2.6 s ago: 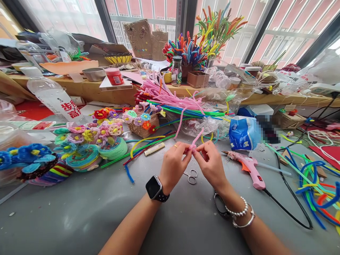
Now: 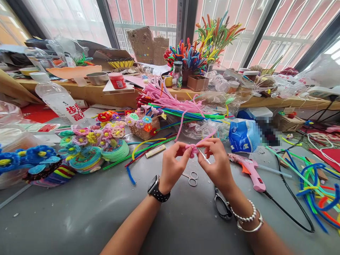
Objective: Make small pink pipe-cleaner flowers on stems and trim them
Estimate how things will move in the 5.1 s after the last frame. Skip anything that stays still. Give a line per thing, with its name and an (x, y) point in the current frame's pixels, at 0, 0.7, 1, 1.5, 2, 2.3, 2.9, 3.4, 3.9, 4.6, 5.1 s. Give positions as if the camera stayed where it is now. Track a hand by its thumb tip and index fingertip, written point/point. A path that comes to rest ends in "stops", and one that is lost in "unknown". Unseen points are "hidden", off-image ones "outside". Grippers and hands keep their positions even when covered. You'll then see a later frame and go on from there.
pink pipe-cleaner flower with stem: (193, 150) (191, 150) (192, 148) (194, 149) (193, 150) (191, 150) (193, 151) (186, 145) (182, 143) (165, 135) (171, 137)
small silver scissors: (190, 178) (190, 178) (190, 178) (190, 178) (190, 178) (190, 178) (190, 178) (190, 178) (190, 178) (191, 179) (201, 154)
left hand: (192, 149)/(191, 151) (192, 150)/(192, 152) (190, 152)/(192, 151) (192, 151)/(194, 151) (193, 149)/(194, 152) (193, 149)/(193, 150) (194, 149)/(193, 152) (191, 148)/(189, 144) (184, 145)/(185, 141) (168, 135)/(167, 133) (174, 137)/(174, 135)
right hand: (200, 154)/(197, 147) (198, 153)/(193, 151) (195, 153)/(193, 154) (198, 153)/(196, 156) (197, 151)/(195, 152) (196, 151)/(193, 151) (197, 150)/(192, 150) (197, 150)/(194, 149) (198, 148)/(196, 146) (200, 184)/(199, 185) (201, 164)/(200, 166)

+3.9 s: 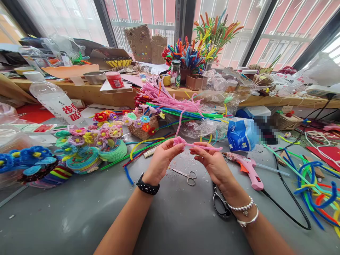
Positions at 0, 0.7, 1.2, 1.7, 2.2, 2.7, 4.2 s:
pink pipe-cleaner flower with stem: (180, 142) (163, 135) (169, 136) (175, 140) stops
small silver scissors: (187, 176) (189, 179) (199, 153) (194, 147) (185, 157) stops
left hand: (182, 145)/(183, 140) (166, 134)/(165, 132) (172, 137)/(172, 135) (174, 137)/(178, 135) (178, 141)/(180, 140) (180, 141)/(181, 143) (179, 142)/(177, 141)
right hand: (195, 148)/(194, 145) (199, 183)/(197, 184) (199, 163)/(198, 165) (192, 151)/(191, 153) (178, 164)/(182, 167) (177, 165)/(186, 170) (180, 167)/(189, 169)

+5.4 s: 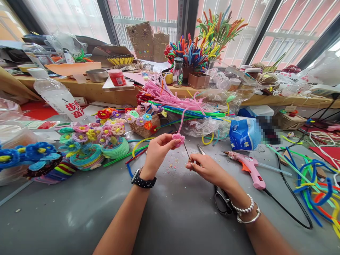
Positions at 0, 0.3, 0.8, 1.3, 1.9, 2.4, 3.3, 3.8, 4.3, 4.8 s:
pink pipe-cleaner flower with stem: (178, 139) (179, 139) (178, 139) (183, 143) (180, 139) (183, 144) (185, 148) (184, 148) (179, 142) (178, 141)
small silver scissors: (189, 157) (189, 157) (193, 151) (191, 156) (193, 153) (195, 157) (201, 160) (200, 159) (199, 158) (194, 166)
left hand: (180, 140)/(180, 139) (180, 140)/(181, 139) (180, 140)/(179, 140) (185, 143)/(180, 147) (182, 141)/(179, 143) (185, 146)/(182, 146) (188, 149)/(187, 150) (187, 149)/(185, 150) (182, 141)/(180, 143) (182, 142)/(181, 142)
right hand: (184, 164)/(193, 170) (186, 163)/(190, 175) (189, 158)/(191, 167) (185, 162)/(190, 167) (188, 158)/(198, 169) (190, 164)/(198, 169) (199, 171)/(212, 173) (199, 166)/(215, 169) (196, 163)/(205, 177) (191, 170)/(203, 185)

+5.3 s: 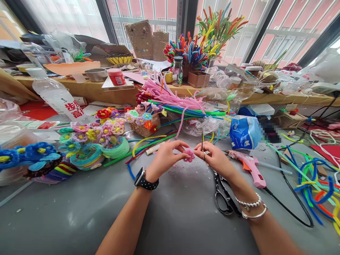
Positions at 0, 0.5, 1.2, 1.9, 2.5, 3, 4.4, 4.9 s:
pink pipe-cleaner flower with stem: (189, 154) (195, 147) (184, 141) (184, 141) (181, 139) (183, 140) (186, 141) (185, 141)
small silver scissors: (203, 146) (208, 141) (199, 149) (191, 155) stops
left hand: (190, 156)/(189, 151) (186, 144)/(185, 147) (185, 141)/(185, 143) (186, 141)/(184, 144) (182, 140)/(181, 141) (182, 140)/(183, 141) (185, 142)/(186, 143) (185, 142)/(187, 142)
right hand: (194, 151)/(196, 156) (199, 146)/(200, 150) (195, 149)/(191, 158) (187, 162)/(186, 168) (187, 158)/(198, 169) (187, 168)/(196, 165) (187, 158)/(192, 165) (187, 158)/(192, 166)

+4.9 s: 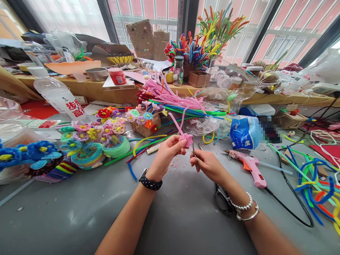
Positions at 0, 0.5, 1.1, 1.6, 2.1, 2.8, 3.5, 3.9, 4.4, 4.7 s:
left hand: (186, 141)/(187, 141) (182, 139)/(184, 137) (185, 141)/(186, 139) (185, 139)/(183, 136) (183, 139)/(182, 137) (182, 138)/(181, 135) (183, 139)/(183, 136) (182, 139)/(183, 136) (181, 138)/(182, 136) (184, 140)/(183, 139)
right hand: (188, 157)/(193, 165) (188, 160)/(196, 167) (191, 162)/(200, 168) (187, 163)/(194, 168) (188, 162)/(196, 170) (189, 164)/(197, 167) (189, 165)/(200, 168) (188, 165)/(201, 168) (192, 161)/(204, 168) (189, 163)/(196, 166)

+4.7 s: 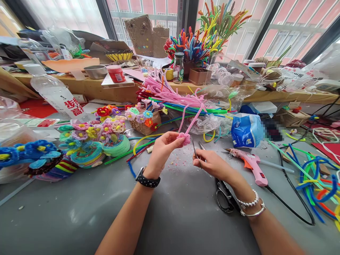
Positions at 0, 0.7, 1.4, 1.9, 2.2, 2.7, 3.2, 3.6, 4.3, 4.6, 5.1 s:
left hand: (184, 139)/(184, 137) (186, 140)/(184, 139) (185, 140)/(181, 134) (186, 140)/(180, 135) (183, 137)/(179, 134) (183, 137)/(182, 135) (180, 135)/(178, 135) (186, 140)/(182, 140) (181, 136)/(180, 133) (183, 138)/(182, 133) (181, 136)/(176, 129)
right hand: (190, 161)/(197, 165) (190, 157)/(201, 166) (188, 163)/(197, 166) (187, 164)/(198, 167) (189, 161)/(203, 166) (187, 164)/(199, 168) (187, 162)/(194, 166) (185, 161)/(194, 163) (185, 159)/(191, 165) (184, 162)/(190, 168) (186, 158)/(196, 168)

